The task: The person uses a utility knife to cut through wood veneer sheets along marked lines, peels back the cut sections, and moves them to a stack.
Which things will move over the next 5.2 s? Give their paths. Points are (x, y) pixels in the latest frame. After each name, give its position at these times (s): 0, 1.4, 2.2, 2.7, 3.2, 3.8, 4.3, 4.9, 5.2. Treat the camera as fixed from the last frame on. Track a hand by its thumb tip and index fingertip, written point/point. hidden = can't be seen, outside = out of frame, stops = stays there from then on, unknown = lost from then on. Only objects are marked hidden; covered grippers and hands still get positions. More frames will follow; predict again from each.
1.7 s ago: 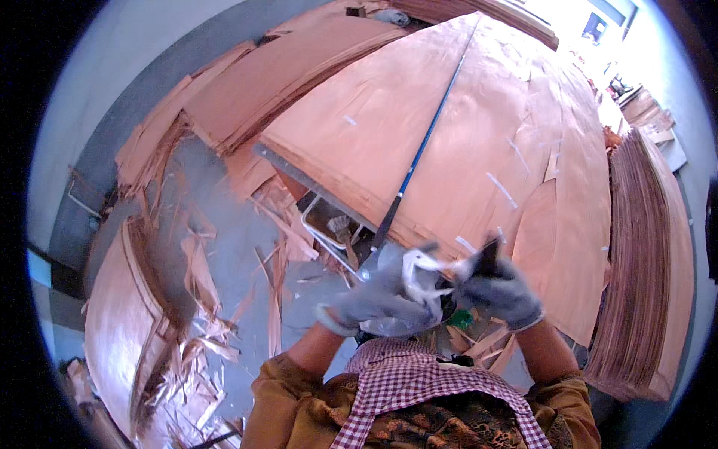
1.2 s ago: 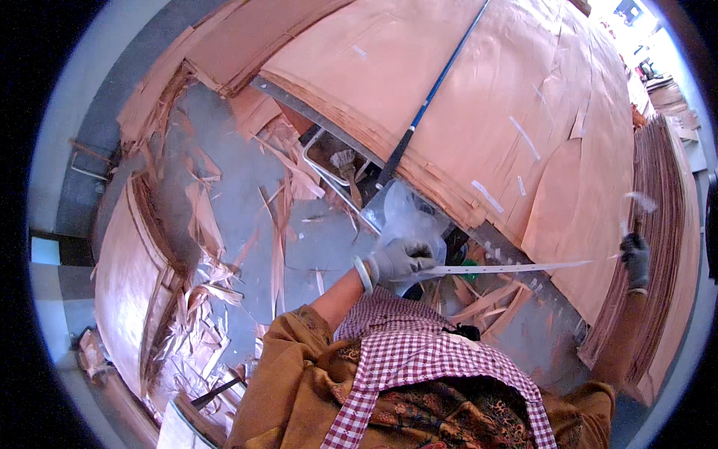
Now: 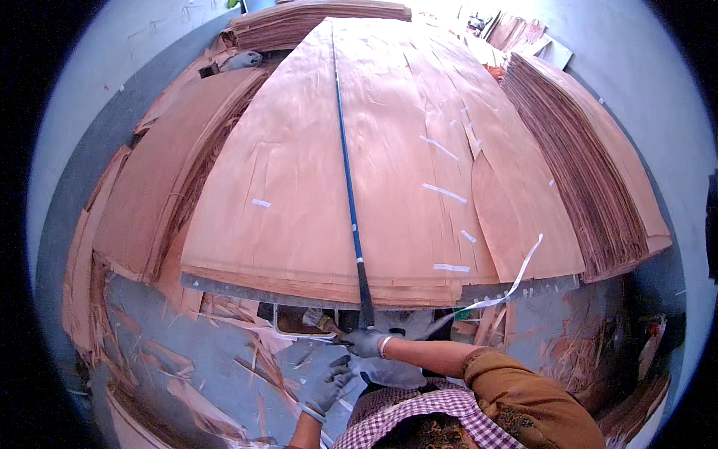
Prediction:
black utility knife: (341, 336) (320, 345) (555, 287) (530, 264) (618, 232) (494, 142) (468, 152) (466, 156) (477, 169)
long white perforated tape strip: (494, 301) (273, 396) (546, 302) (539, 297) (603, 270) (487, 147) (497, 173) (472, 166) (549, 186)
left hand: (348, 376)/(351, 369) (258, 424)/(255, 425) (527, 305)/(525, 299) (523, 288)/(526, 269) (536, 283)/(533, 263) (482, 191)/(476, 179) (473, 173)/(466, 157) stops
right hand: (349, 348)/(341, 343) (329, 348)/(329, 347) (551, 296)/(545, 293) (532, 276)/(532, 275) (615, 239)/(613, 238) (495, 152)/(492, 153) (473, 163)/(471, 165) (472, 165)/(471, 166) (481, 174)/(482, 175)

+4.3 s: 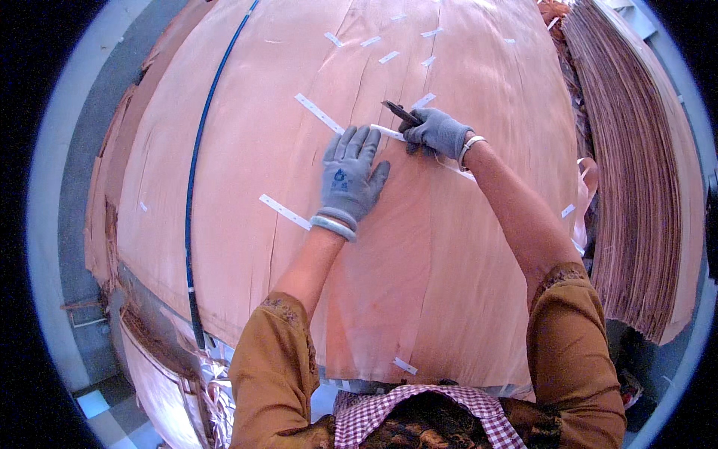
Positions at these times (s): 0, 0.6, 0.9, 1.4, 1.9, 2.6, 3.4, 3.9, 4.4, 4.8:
black utility knife: (403, 114) (399, 120) (409, 152) (426, 133) (410, 101) (410, 119) (421, 69) (419, 87) (440, 100) (435, 104)
long white perforated tape strip: (449, 166) (404, 142) (549, 227) (403, 142) (381, 121) (450, 168) (405, 80) (482, 148) (469, 148) (471, 153)
left hand: (384, 165)/(372, 132) (394, 161)/(386, 135) (392, 161)/(386, 134) (390, 181)/(381, 156) (390, 177)/(384, 154) (394, 160)/(378, 127) (402, 148)/(396, 120) (408, 105)/(404, 87) (405, 153)/(399, 130) (415, 158)/(407, 135)
right hand: (405, 137)/(405, 138) (404, 140)/(409, 139) (411, 162)/(419, 162) (421, 149)/(426, 153) (407, 124)/(401, 126) (414, 138)/(406, 132) (416, 92)/(413, 91) (420, 104)/(425, 107) (435, 118)/(433, 122) (433, 123)/(428, 124)

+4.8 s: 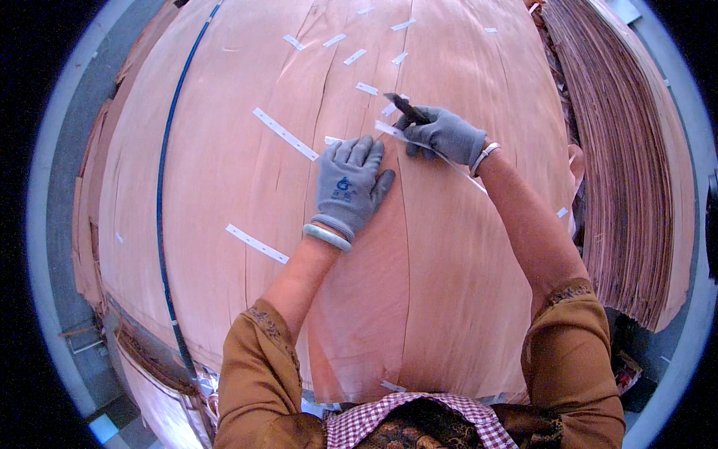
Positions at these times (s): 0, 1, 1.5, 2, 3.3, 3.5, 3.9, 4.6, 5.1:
black utility knife: (408, 110) (348, 159) (394, 196) (430, 204) (342, 298) (335, 356) (332, 355) (427, 297) (433, 327)
long white perforated tape strip: (451, 163) (350, 188) (378, 215) (424, 225) (335, 306) (401, 406) (405, 404) (452, 375) (457, 396)
left hand: (389, 173)/(379, 147) (347, 213)/(336, 185) (347, 210)/(340, 182) (413, 251)/(408, 219) (317, 283)/(315, 255) (277, 322)/(271, 301) (333, 389)/(321, 370) (377, 363)/(378, 342) (411, 342)/(415, 314)
right hand: (407, 132)/(402, 132) (358, 185)/(364, 183) (391, 223)/(392, 224) (427, 226)/(436, 224) (344, 321)/(349, 321) (340, 372)/(340, 368) (340, 368)/(344, 361) (422, 316)/(426, 311) (423, 345)/(428, 344)

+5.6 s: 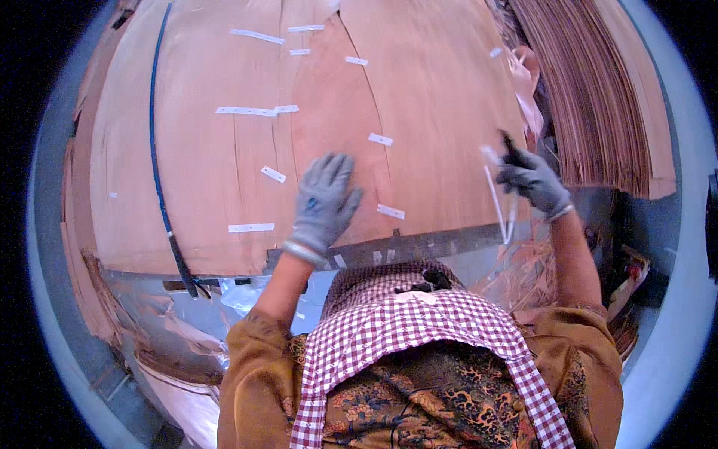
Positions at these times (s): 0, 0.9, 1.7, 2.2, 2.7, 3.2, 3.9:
black utility knife: (513, 153) (541, 210) (552, 193) (635, 148) (629, 151) (629, 175) (412, 218)
long white perforated tape strip: (501, 222) (527, 215) (532, 202) (563, 207) (552, 211) (581, 199) (398, 222)
narrow veneer offcut strip: hidden hidden hidden hidden hidden (333, 286) (300, 311)
left hand: (360, 194)/(351, 160) (329, 242)/(310, 220) (326, 249)/(304, 237) (392, 252)/(373, 231) (334, 232)/(323, 228) (308, 344)/(304, 339) (248, 377)/(246, 368)
right hand: (510, 173)/(501, 156) (533, 223)/(531, 218) (542, 209)/(537, 205) (620, 164)/(602, 144) (613, 164)/(598, 145) (624, 190)/(618, 186) (407, 248)/(392, 234)

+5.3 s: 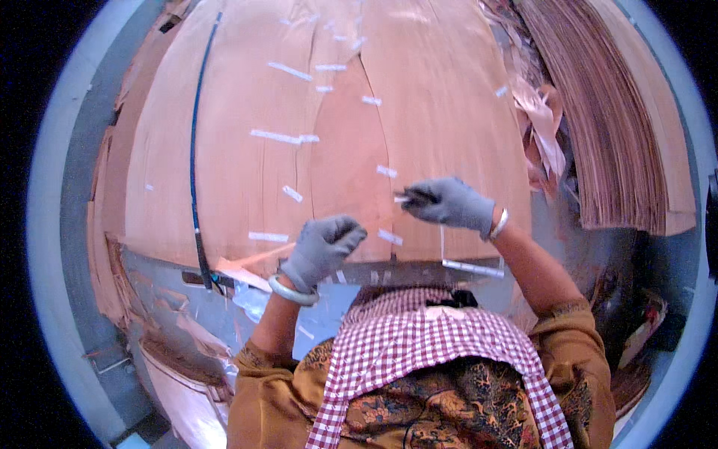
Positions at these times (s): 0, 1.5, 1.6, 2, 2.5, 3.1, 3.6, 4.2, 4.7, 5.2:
black utility knife: (417, 195) (406, 63) (407, 60) (377, 29) (351, 46) (357, 41) (362, 51) (370, 51) (367, 41) (367, 61)
long white perforated tape strip: (445, 260) (414, 138) (414, 139) (416, 97) (414, 91) (410, 85) (412, 91) (419, 97) (413, 90) (412, 113)
narrow veneer offcut strip: (252, 265) (346, 214) stops
left hand: (360, 235)/(357, 238) (373, 86)/(378, 90) (375, 86)/(380, 88) (356, 79)/(352, 68) (364, 77)/(358, 67) (365, 80)/(359, 70) (368, 80)/(359, 70) (366, 79)/(361, 63) (361, 79)/(355, 62) (366, 82)/(358, 67)
right hand: (412, 213)/(407, 204) (390, 79)/(390, 80) (392, 77)/(391, 77) (376, 49)/(376, 46) (356, 56)/(358, 52) (358, 52)/(360, 55) (367, 60)/(370, 57) (379, 61)/(383, 58) (363, 57)/(362, 60) (374, 73)/(378, 72)

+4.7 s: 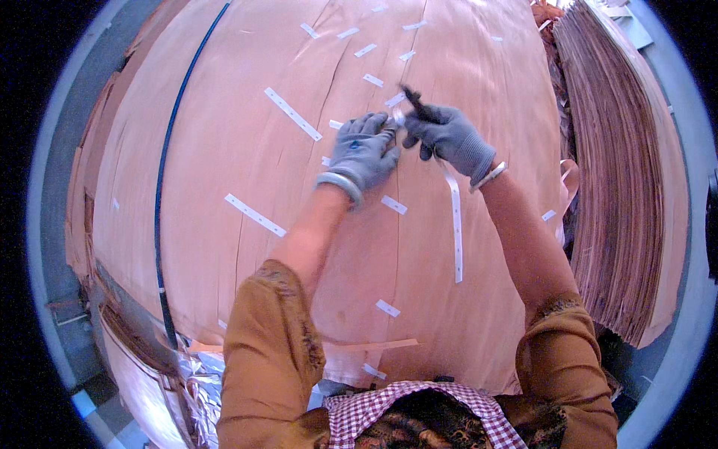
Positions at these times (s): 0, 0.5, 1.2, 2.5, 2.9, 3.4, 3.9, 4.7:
black utility knife: (417, 104) (405, 120) (407, 122) (479, 406) (444, 380) (429, 407) (351, 336) (316, 330)
long white perforated tape strip: (455, 204) (439, 216) (437, 217) (465, 404) (402, 380) (408, 393) hidden hidden
narrow veneer offcut strip: (330, 348) (330, 348) (330, 348) (306, 351) (259, 403) (255, 385) (255, 385) hidden
left hand: (390, 150)/(388, 120) (396, 158)/(391, 130) (401, 164)/(395, 131) (286, 343)/(290, 326) (253, 407)/(258, 399) (188, 326)/(169, 307) (261, 358)/(255, 334) (302, 373)/(306, 359)
right hand: (405, 131)/(401, 130) (409, 142)/(414, 140) (409, 142)/(412, 140) (468, 414)/(474, 398) (426, 379)/(426, 368) (412, 406)/(406, 401) (345, 344)/(351, 337) (321, 341)/(322, 333)

